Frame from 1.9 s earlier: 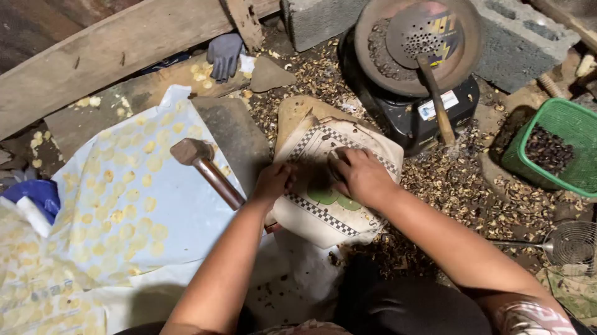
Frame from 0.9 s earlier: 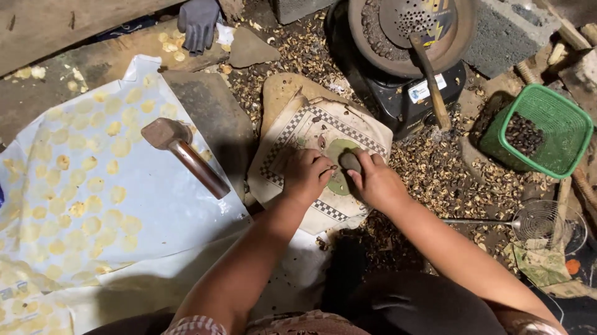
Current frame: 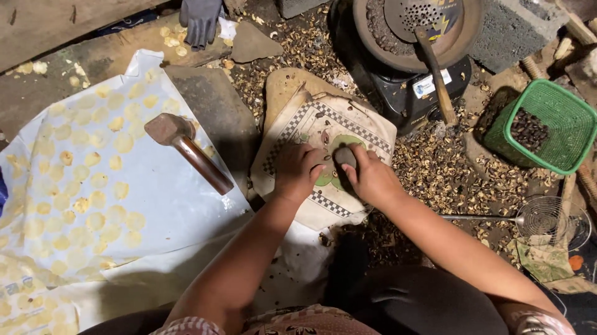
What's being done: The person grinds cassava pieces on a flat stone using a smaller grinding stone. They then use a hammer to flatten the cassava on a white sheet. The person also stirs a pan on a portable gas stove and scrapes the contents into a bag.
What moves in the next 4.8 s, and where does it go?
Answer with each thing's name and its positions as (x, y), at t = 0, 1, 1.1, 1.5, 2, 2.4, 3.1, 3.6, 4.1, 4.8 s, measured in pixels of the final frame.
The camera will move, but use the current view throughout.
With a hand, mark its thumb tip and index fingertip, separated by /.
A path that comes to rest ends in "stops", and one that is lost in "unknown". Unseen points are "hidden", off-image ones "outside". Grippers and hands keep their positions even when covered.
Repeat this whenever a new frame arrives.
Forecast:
round grey grinding stone: (345, 157) (314, 157) (319, 149) (322, 147) (315, 150) (318, 146) (335, 132) (340, 131) stops
left hand: (322, 164)/(320, 153) (301, 161)/(299, 159) (301, 161)/(300, 158) (303, 162)/(303, 159) (301, 158)/(301, 157) (304, 164)/(300, 154) (311, 164)/(307, 155) (303, 160)/(300, 158) (307, 160)/(310, 157) (317, 164)/(311, 169)
right hand: (345, 168)/(349, 145) (319, 170)/(315, 149) (322, 162)/(322, 137) (326, 158)/(326, 138) (319, 164)/(320, 138) (322, 158)/(324, 138) (345, 153)/(334, 129) (333, 163)/(337, 160) (338, 179)/(342, 174) (333, 177)/(330, 174)

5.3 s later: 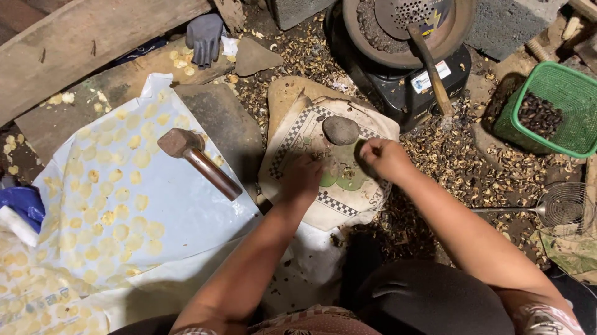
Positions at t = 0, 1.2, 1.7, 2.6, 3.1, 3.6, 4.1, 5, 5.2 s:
metal hammer: (197, 160) (197, 160) (197, 160) (197, 160) (197, 160) (197, 160) (197, 160) (130, 134) (111, 128)
left hand: (327, 167)/(327, 165) (343, 175)/(340, 171) (327, 174)/(327, 168) (334, 175)/(335, 176) (334, 173)/(347, 169) (330, 185)/(342, 178) (62, 189)/(72, 178) (164, 163)/(162, 159) (168, 161)/(166, 163)
right hand: (366, 158)/(363, 157) (340, 170)/(338, 179) (325, 178)/(328, 184) (364, 199)/(365, 190) (348, 191)/(346, 186) (358, 186)/(359, 180) (261, 178)/(257, 172) (128, 162)/(148, 152) (123, 160)/(128, 181)

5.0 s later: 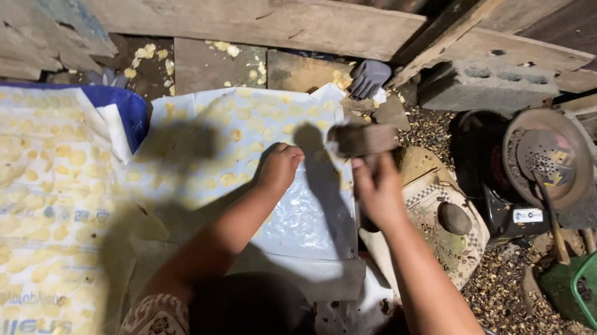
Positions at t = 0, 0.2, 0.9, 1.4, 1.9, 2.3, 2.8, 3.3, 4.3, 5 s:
metal hammer: (366, 145) (386, 142) (352, 125) (316, 149) (312, 151) (402, 140) (302, 160) (297, 161) (304, 152) (289, 176)
handful of pale peeled kernels: hidden hidden (255, 173) (254, 171) hidden hidden hidden hidden hidden (236, 180)
left hand: (301, 160)/(301, 156) (303, 160)/(295, 159) (257, 173)/(258, 164) (256, 176)/(254, 168) (273, 172)/(271, 171) (290, 166)/(283, 163) (249, 174)/(249, 171) (246, 173)/(246, 168) (272, 178)/(268, 177) (240, 180)/(238, 176)
right hand: (348, 165)/(359, 163) (369, 169)/(353, 185) (336, 150)/(358, 153) (313, 165)/(328, 161) (310, 167)/(323, 166) (371, 173)/(367, 169) (298, 178)/(315, 174) (292, 176)/(309, 174) (299, 171)/(315, 176) (286, 191)/(302, 187)

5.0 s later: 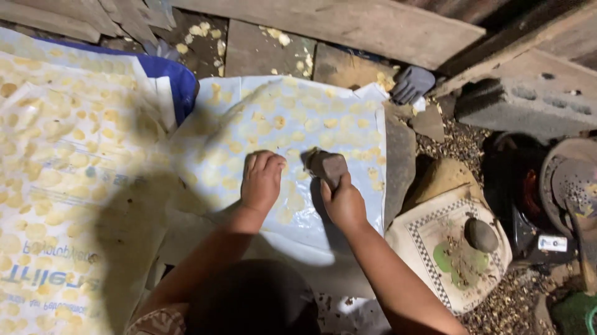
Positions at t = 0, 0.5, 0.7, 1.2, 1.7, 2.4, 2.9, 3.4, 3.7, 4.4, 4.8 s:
metal hammer: (329, 169) (332, 166) (326, 168) (353, 145) (328, 157) (379, 172) (307, 185) (310, 190) (313, 190) (330, 182) (350, 183)
left hand: (285, 166)/(284, 162) (286, 165)/(283, 162) (284, 165)/(282, 162) (283, 166)/(280, 163) (275, 171)/(280, 168) (296, 189)/(294, 177) (269, 160)/(255, 139) (268, 161)/(254, 140) (269, 160)/(253, 138) (269, 145)/(259, 122) (275, 122)/(257, 97)
right hand: (325, 183)/(340, 182) (327, 183)/(342, 188) (319, 188)/(337, 180) (340, 164)/(363, 168) (325, 171)/(341, 171) (360, 203)/(363, 202) (303, 204)/(322, 198) (308, 208)/(326, 204) (306, 207)/(326, 202) (327, 201)/(340, 200) (352, 209)/(365, 202)

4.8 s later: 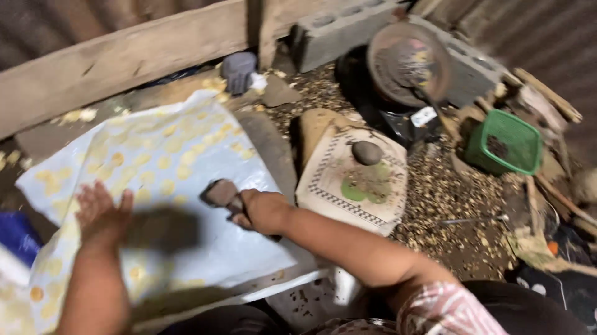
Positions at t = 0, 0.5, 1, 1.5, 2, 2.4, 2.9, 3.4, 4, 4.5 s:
round grey grinding stone: (367, 153) (367, 153) (367, 153) (367, 153) (367, 153) (367, 153) (367, 153) (367, 153) (392, 155) (507, 124)
metal hammer: (227, 197) (249, 204) stops
checker-bordered cloth with apple print: (354, 180) (354, 180) (354, 180) (354, 180) (354, 180) (354, 180) (354, 180) (354, 180) (361, 183) (456, 174)
perforated spatula with wooden handle: (415, 84) (417, 81) (454, 56) (408, 81) (434, 80) (428, 69) (431, 75) (456, 79) (464, 81) (464, 81)
right hand: (240, 218)/(252, 202) (449, 120)/(463, 121) (479, 113)/(480, 92) (446, 120)/(441, 113) (462, 120)/(458, 112) (453, 117)/(450, 106) (450, 125)/(448, 112) (455, 115)/(452, 119) (395, 166)/(389, 144) (514, 141)/(509, 101)

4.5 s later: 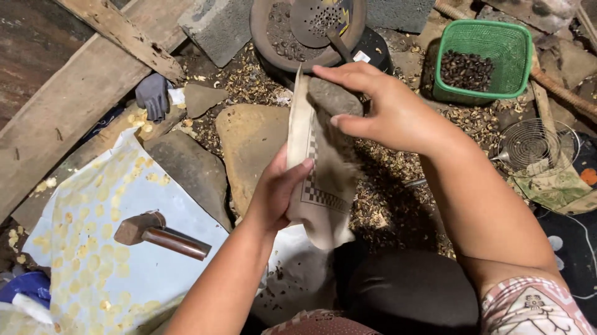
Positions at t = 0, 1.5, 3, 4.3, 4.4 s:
checker-bordered cloth with apple print: (319, 167) (287, 183) stops
perforated spatula with wooden handle: (330, 33) (318, 6) (312, 34) (315, 48) (320, 43)
left hand: (309, 159)/(302, 131) (280, 178)/(267, 158) (277, 179)/(264, 162) stops
right hand: (338, 123)/(316, 72) (364, 81)/(359, 55) (364, 79)/(364, 67) (370, 102)/(373, 91) (369, 100)/(373, 89)

